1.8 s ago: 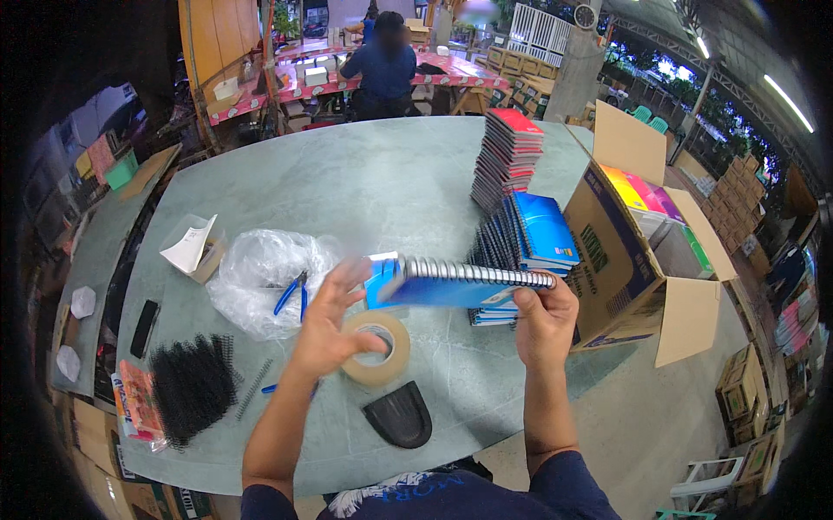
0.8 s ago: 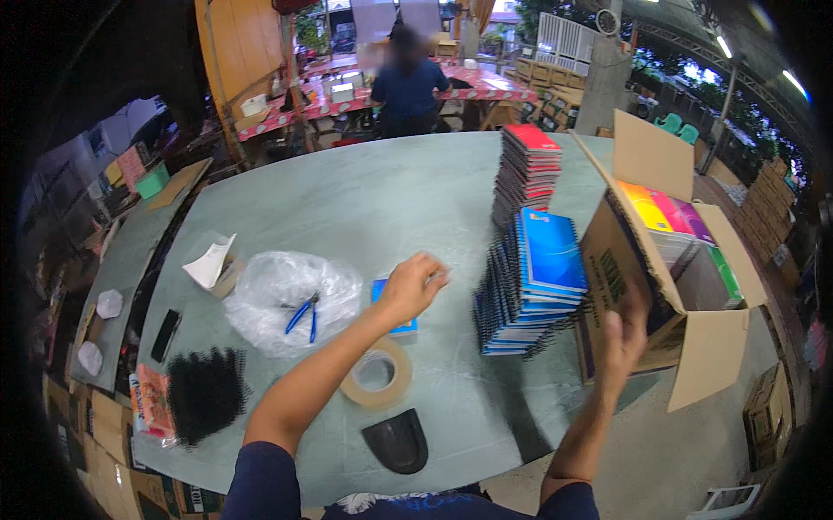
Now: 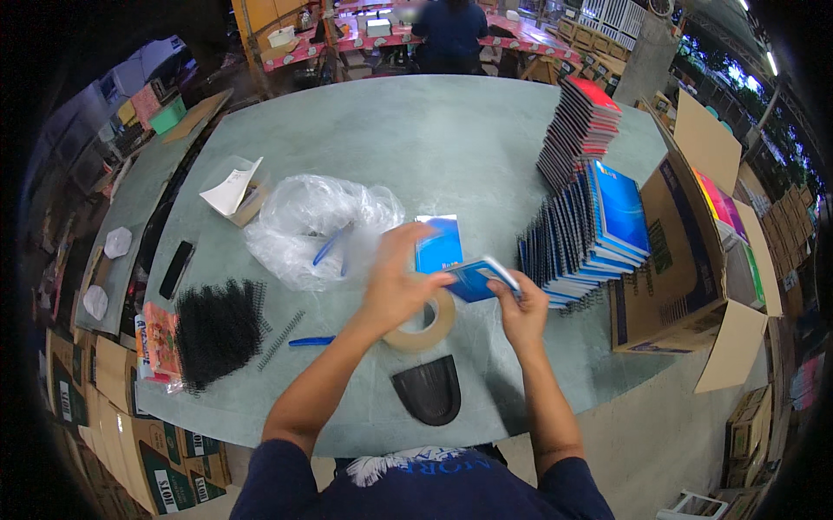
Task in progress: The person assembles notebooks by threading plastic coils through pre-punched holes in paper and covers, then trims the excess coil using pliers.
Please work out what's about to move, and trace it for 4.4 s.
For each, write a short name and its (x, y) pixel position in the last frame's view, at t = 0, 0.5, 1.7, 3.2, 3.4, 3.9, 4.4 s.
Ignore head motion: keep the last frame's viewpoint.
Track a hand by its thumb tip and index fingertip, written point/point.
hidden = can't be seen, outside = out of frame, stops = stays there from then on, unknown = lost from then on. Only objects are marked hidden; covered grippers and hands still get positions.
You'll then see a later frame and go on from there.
blue spiral notebook: (479, 279) (417, 313) (413, 302) (423, 307) (420, 305) (405, 314) (417, 311)
black plastic binding coil: (281, 341) (281, 341) (342, 367) (349, 315) (341, 314) (343, 310) hidden
black rubber heel pad: (428, 390) (428, 390) (428, 390) (428, 390) (428, 390) (428, 397) (360, 320)
left hand: (438, 285)/(440, 256) (407, 317)/(405, 306) (357, 311)/(359, 302) (361, 318)/(357, 304) (357, 310)/(353, 297) (416, 393)/(399, 376) (359, 334)/(363, 309)
right hand: (487, 287)/(490, 277) (424, 313)/(429, 279) (398, 305)/(392, 294) (379, 316)/(377, 304) (378, 313)/(377, 297) (410, 313)/(413, 293) (428, 317)/(424, 302)

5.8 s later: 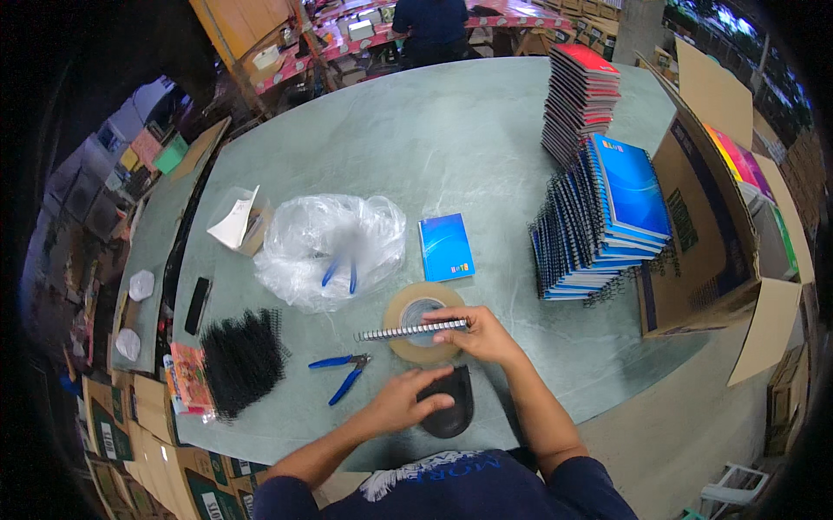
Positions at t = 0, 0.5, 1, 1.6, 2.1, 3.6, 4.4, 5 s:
blue spiral notebook: (427, 330) (434, 323) (431, 328) (420, 323) (636, 178) (639, 186) stops
blue spiral notebook: (445, 247) (445, 247) (445, 247) (445, 247) (445, 247) (440, 324) (440, 321) (445, 309)
black plastic binding coil: (413, 330) (416, 317) (415, 323) (410, 315) (608, 179) stops
left hand: (445, 395)/(449, 370) (445, 331)/(450, 308) (458, 327)/(464, 313) (461, 331)/(462, 318) (422, 318)/(416, 305) (428, 339)/(426, 324) (309, 345)/(301, 345) (294, 353)/(288, 351)
right hand: (439, 338)/(426, 320) (449, 332)/(447, 322) (455, 329)/(449, 320) (457, 330)/(454, 316) (635, 232)/(633, 201) (446, 337)/(449, 317) (416, 335)/(409, 327) (417, 322)/(412, 313)

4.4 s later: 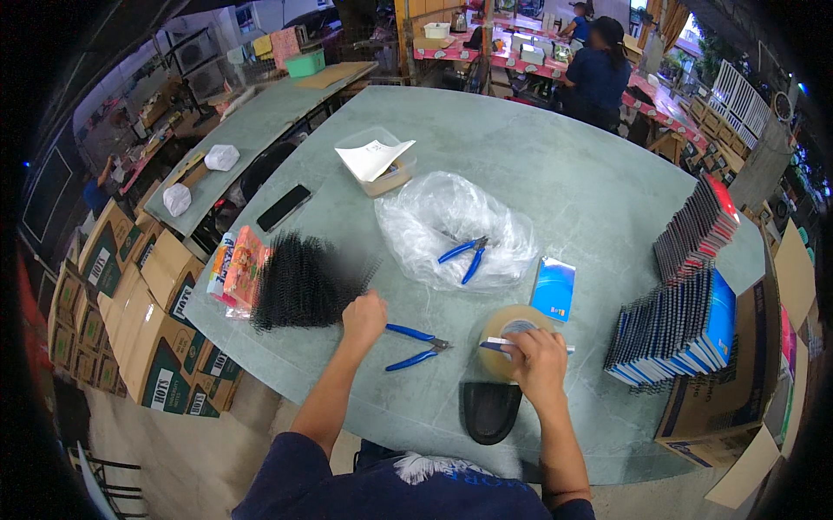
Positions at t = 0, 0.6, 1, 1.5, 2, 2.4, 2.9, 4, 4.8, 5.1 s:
blue spiral notebook: (525, 347) (532, 339) (526, 335) (524, 333) (525, 329) (526, 332) (524, 333) (521, 339) stops
black plastic binding coil: (366, 286) (375, 287) (388, 281) (411, 371) (435, 452) (436, 406) (437, 330) (458, 316) (442, 309) (445, 305)
blue-handled cutting pliers: (418, 346) (418, 346) (418, 346) (418, 346) (418, 346) (418, 346) (418, 346) (418, 346) (457, 337) (467, 305)
left hand: (380, 306)/(371, 302) (374, 308)/(367, 303) (361, 281)/(368, 283) (474, 330)/(471, 335) (428, 460)/(421, 442) (447, 396)/(452, 377) (437, 339)/(441, 325) (470, 333)/(467, 320) (453, 343)/(463, 326) (468, 329)/(467, 317)
right hand: (508, 350)/(509, 340) (513, 339)/(514, 329) (507, 335)/(509, 326) (505, 333)/(507, 322) (510, 329)/(511, 320) (509, 330)/(509, 321) (503, 332)/(504, 324) (484, 326)/(492, 315) (485, 333)/(493, 324) (485, 335)/(492, 327)

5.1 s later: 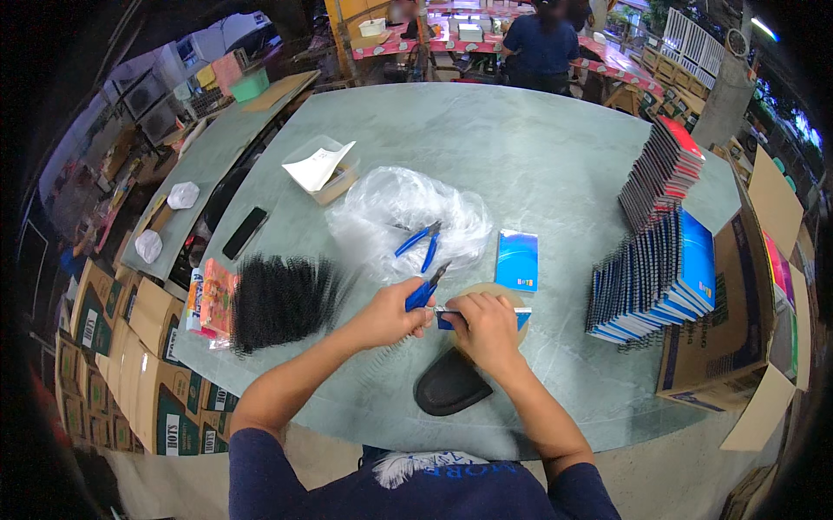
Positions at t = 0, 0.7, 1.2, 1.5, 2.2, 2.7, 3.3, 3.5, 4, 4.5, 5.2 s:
black plastic binding coil: (399, 298) (402, 288) (408, 276) (409, 311) (412, 283) (423, 312) (434, 309) (438, 308) (448, 304) (446, 306) (454, 314)
black rubber heel pad: (450, 383) (450, 383) (450, 383) (450, 383) (406, 318) (447, 341) (445, 306) (463, 328) (474, 355) (474, 365) (448, 387)
blue-handled cutting pliers: (422, 294) (411, 320) (408, 324) (379, 334) stops
left hand: (427, 317)/(424, 306) (401, 338)/(398, 313) (391, 332)/(389, 320) (402, 358)/(397, 339) (396, 328)/(387, 303) (426, 337)/(438, 313) (433, 326)/(441, 303) (440, 330)/(449, 306) (458, 349)/(469, 325) (457, 357)/(471, 339) outside
right hand: (447, 320)/(451, 311) (443, 315)/(447, 303) (451, 310)/(454, 299) (477, 327)/(483, 314) (501, 317)/(503, 306) (494, 326)/(494, 316) (490, 333)/(490, 323) (492, 334)/(491, 320) (492, 335)/(492, 318) (489, 337)/(486, 316) (502, 333)/(502, 316)

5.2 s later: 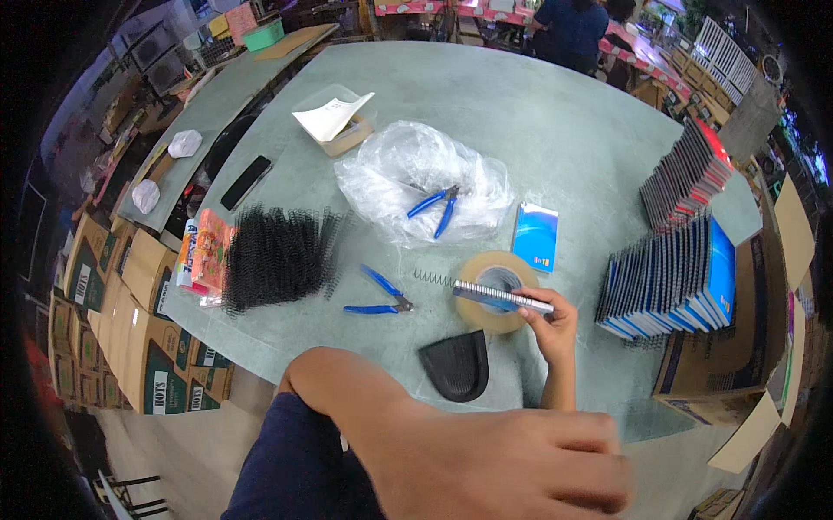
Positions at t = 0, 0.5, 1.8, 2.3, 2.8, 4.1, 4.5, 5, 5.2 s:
black plastic binding coil: (466, 286) (466, 288) (464, 287) (465, 279) (463, 279) (481, 266) (489, 270) stops
left hand: outside (505, 308)/(516, 290) (488, 307)/(493, 285) (501, 299)/(501, 284) (506, 296)/(503, 278) (500, 295)/(498, 270) (494, 290)/(492, 268) (505, 291)/(505, 278) (514, 296)/(515, 280)
right hand: (514, 312)/(517, 294) (521, 313)/(525, 298) (520, 301)/(512, 287) (521, 297)/(513, 284) (507, 297)/(510, 282) (516, 291)/(513, 276) (521, 290)/(516, 275) (548, 288)/(523, 281) (539, 287)/(518, 281)

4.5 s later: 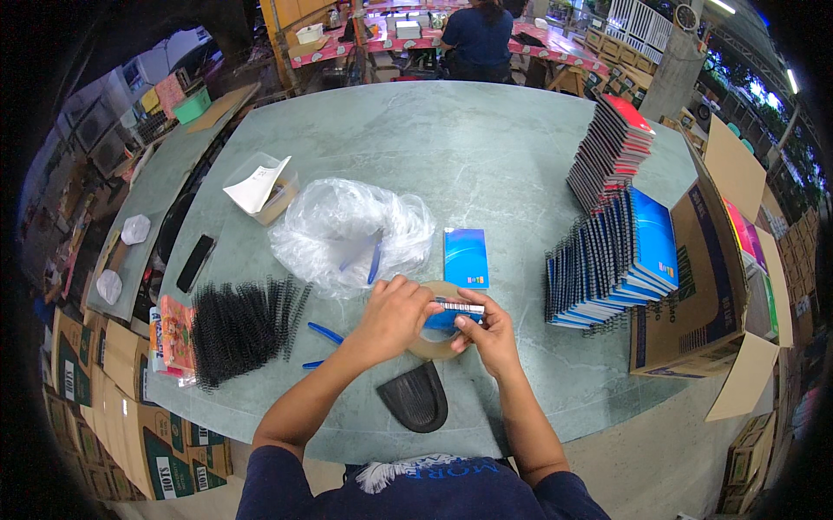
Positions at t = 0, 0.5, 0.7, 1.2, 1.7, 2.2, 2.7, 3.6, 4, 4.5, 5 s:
blue spiral notebook: (440, 315) (442, 314) (437, 317) (440, 313) (440, 315) (433, 310) (424, 314) (551, 279) (653, 239) stops
black plastic binding coil: (422, 303) (421, 302) (419, 308) (426, 302) (423, 308) (425, 303) (422, 304) (560, 252) (624, 224) stops
left hand: (434, 320)/(427, 300) (444, 318)/(441, 306) (453, 321)/(451, 306) (445, 316)/(438, 297) (455, 319)/(448, 299) (464, 323)/(464, 308) (467, 331)/(470, 316) (510, 285)/(508, 233) (647, 305)/(662, 254) (495, 274)/(486, 258) (479, 294)/(481, 290)
right hand: (459, 313)/(453, 301) (486, 305)/(461, 304) (477, 307)/(457, 305) (464, 310)/(461, 296) (465, 320)/(461, 313) (469, 319)/(465, 312) (467, 325)/(465, 321) (626, 300)/(631, 279) (698, 285)/(683, 250) (675, 364)/(687, 323) (527, 352)/(524, 342)

